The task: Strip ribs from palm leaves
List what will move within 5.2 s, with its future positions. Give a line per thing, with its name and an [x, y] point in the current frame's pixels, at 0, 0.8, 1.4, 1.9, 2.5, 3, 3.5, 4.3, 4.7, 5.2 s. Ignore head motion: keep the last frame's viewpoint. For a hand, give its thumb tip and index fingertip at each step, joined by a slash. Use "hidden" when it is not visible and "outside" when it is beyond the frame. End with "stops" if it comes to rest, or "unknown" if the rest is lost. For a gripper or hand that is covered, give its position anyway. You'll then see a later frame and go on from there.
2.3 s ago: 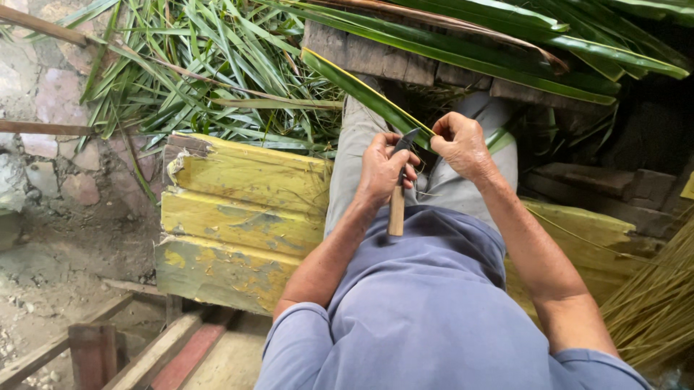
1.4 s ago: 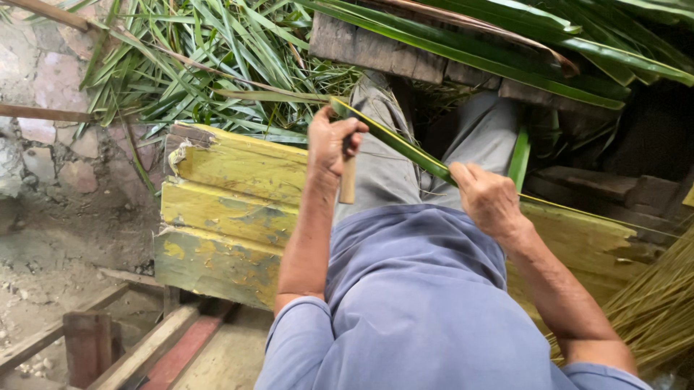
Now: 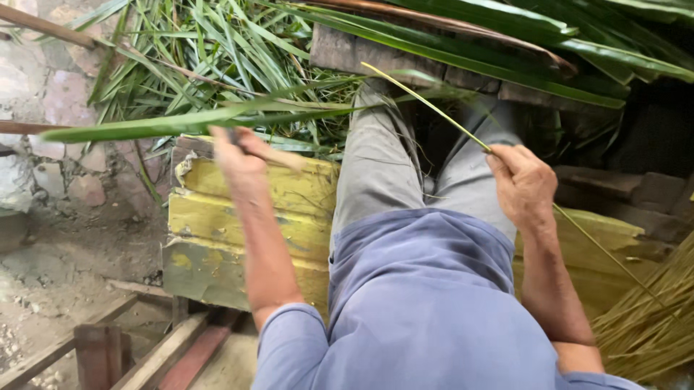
wooden-handled knife: [266, 153] [396, 206] [403, 216] [410, 217] [376, 190] [348, 184] [408, 217] [408, 206] [365, 181] [377, 198]
palm leaf rib: [483, 146] [444, 155] [430, 158] [432, 159] [440, 180] [457, 170] [441, 161] [441, 169] [444, 183] [450, 168]
left hand: [207, 126]/[236, 130] [416, 162]/[419, 149] [426, 171]/[433, 156] [430, 170]/[436, 154] [379, 137]/[378, 128] [345, 125]/[341, 122] [435, 177]/[441, 161] [427, 160]/[430, 147] [368, 126]/[368, 110] [385, 139]/[386, 119]
right hand: [489, 156]/[486, 151] [452, 163]/[447, 158] [440, 168]/[434, 169] [444, 167]/[440, 165] [457, 194]/[450, 189] [474, 187]/[468, 183] [454, 170]/[448, 172] [452, 185]/[451, 179] [460, 200]/[459, 196] [462, 182]/[459, 178]

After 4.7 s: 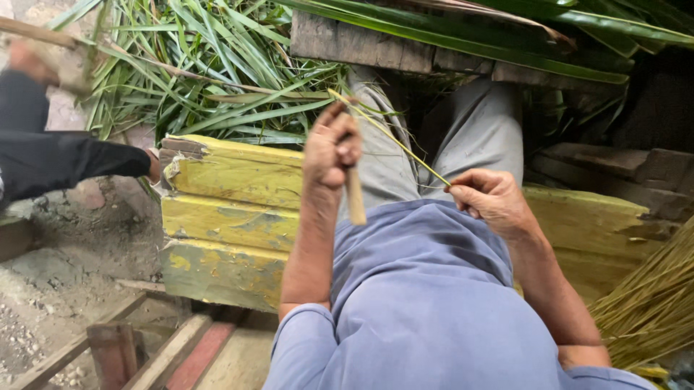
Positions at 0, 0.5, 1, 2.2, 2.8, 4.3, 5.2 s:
wooden-handled knife: [352, 175] [365, 193] [398, 199] [383, 189] [376, 133] [379, 183] [393, 209]
palm leaf rib: [434, 173] [440, 157] [439, 160] [438, 161] [439, 163] [417, 148] [418, 147]
left hand: [352, 117]/[351, 100] [369, 131]/[369, 110] [419, 154]/[424, 135] [398, 137]/[398, 117] [376, 136]/[387, 123] [386, 135]/[390, 121] [420, 169]/[427, 148]
right hand: [452, 189]/[450, 185] [453, 170]/[450, 167] [452, 170]/[448, 169] [456, 179]/[453, 175] [460, 173]/[455, 168] [442, 166]/[437, 160] [438, 166]/[435, 166]

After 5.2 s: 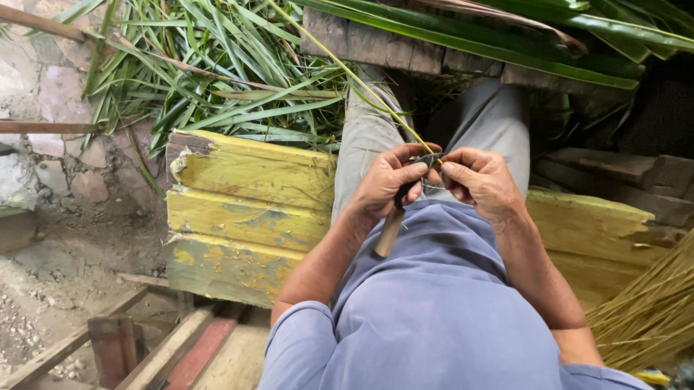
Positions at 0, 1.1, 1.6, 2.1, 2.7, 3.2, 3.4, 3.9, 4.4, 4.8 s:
wooden-handled knife: [399, 208] [297, 143] [392, 208] [383, 194] [318, 161] [348, 180] [396, 207] [377, 185] [403, 205] [359, 167]
palm leaf rib: [425, 146] [414, 150] [423, 146] [419, 147] [424, 162] [421, 131] [413, 129] [411, 133] [414, 131] [408, 138]
left hand: [427, 168]/[434, 147] [287, 83]/[283, 71] [414, 161]/[415, 143] [396, 145]/[398, 127] [313, 101]/[310, 85] [345, 122]/[349, 118] [418, 159]/[420, 137] [390, 134]/[383, 113] [428, 160]/[428, 141] [362, 113]/[360, 94]
right hand: [445, 165]/[441, 165] [494, 201]/[487, 204] [448, 165]/[441, 163] [450, 172]/[443, 166] [479, 194]/[470, 194] [466, 168]/[459, 167] [447, 156]/[442, 153] [452, 169]/[448, 162] [450, 163]/[447, 158] [477, 197]/[470, 195]

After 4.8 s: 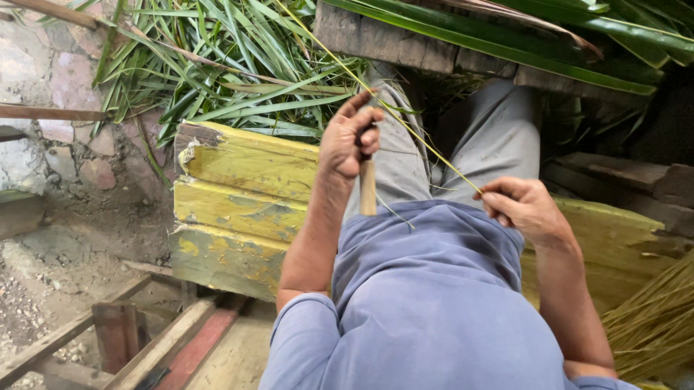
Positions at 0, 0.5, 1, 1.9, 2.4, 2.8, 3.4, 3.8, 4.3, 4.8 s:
wooden-handled knife: [367, 165] [363, 160] [359, 173] [389, 189] [380, 179] [284, 144] [366, 195] [406, 202] [387, 183] [364, 163]
palm leaf rib: [418, 136] [432, 147] [428, 137] [432, 143] [436, 153] [435, 161] [434, 123] [434, 139] [431, 141] [433, 146]
left hand: [372, 111]/[371, 91] [363, 101]/[357, 84] [368, 121]/[365, 105] [412, 143]/[416, 122] [386, 121]/[386, 99] [264, 69]/[260, 52] [393, 147]/[391, 118] [433, 161]/[439, 142] [405, 130]/[410, 113] [365, 101]/[368, 84]
right hand: [485, 198]/[478, 196] [516, 227]/[506, 220] [463, 170]/[459, 163] [460, 173]/[454, 169] [471, 185]/[466, 182] [504, 199]/[496, 201] [463, 156]/[463, 153] [450, 157]/[449, 155] [461, 177]/[460, 172] [486, 196]/[485, 190]

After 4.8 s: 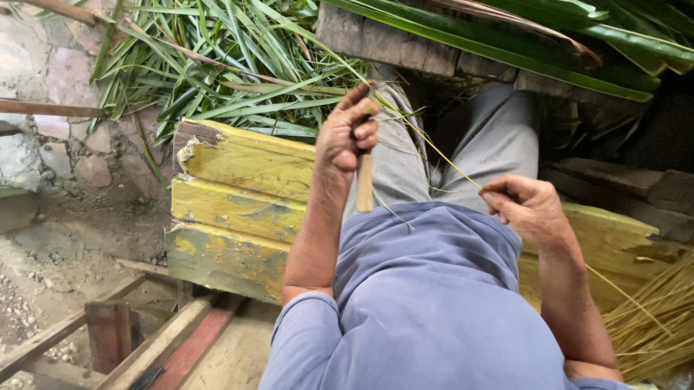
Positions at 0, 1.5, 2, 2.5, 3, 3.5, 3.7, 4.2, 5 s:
wooden-handled knife: [364, 163] [236, 63] [398, 193] [388, 193] [405, 197] [356, 165] [404, 201] [368, 172] [202, 194]
palm leaf rib: [434, 147] [465, 151] [435, 140] [430, 141] [433, 143] [438, 147] [437, 135] [447, 164] [524, 117]
left hand: [367, 101]/[370, 84] [234, 67]/[212, 43] [423, 151]/[425, 128] [407, 139]/[405, 120] [423, 148]/[425, 135] [359, 108]/[352, 95] [427, 151]/[423, 132] [373, 116]/[363, 99] [165, 167]/[151, 154]
right hand: [486, 197]/[484, 192] [538, 226]/[531, 223] [465, 171]/[460, 169] [463, 176]/[460, 173] [463, 171]/[462, 166] [486, 186]/[482, 179] [477, 174]/[473, 168] [487, 196]/[485, 190] [606, 204]/[601, 202]

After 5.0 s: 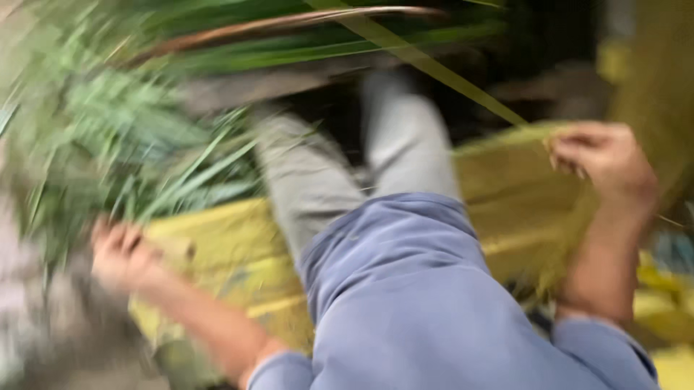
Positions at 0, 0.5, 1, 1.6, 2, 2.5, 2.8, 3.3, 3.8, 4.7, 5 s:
wooden-handled knife: [165, 247] outside [156, 292] [290, 187] [283, 196] [343, 197] [351, 184] [337, 167] [321, 147] [315, 147] [361, 177]
left hand: [117, 232]/[98, 223] outside [92, 279]/[92, 282] [316, 161]/[316, 140] [294, 154]/[291, 140] [351, 213]/[351, 178] [360, 189]/[358, 165] [361, 162]/[358, 134] [341, 146]/[322, 122] [283, 100]/[283, 107] [352, 120]/[350, 122]

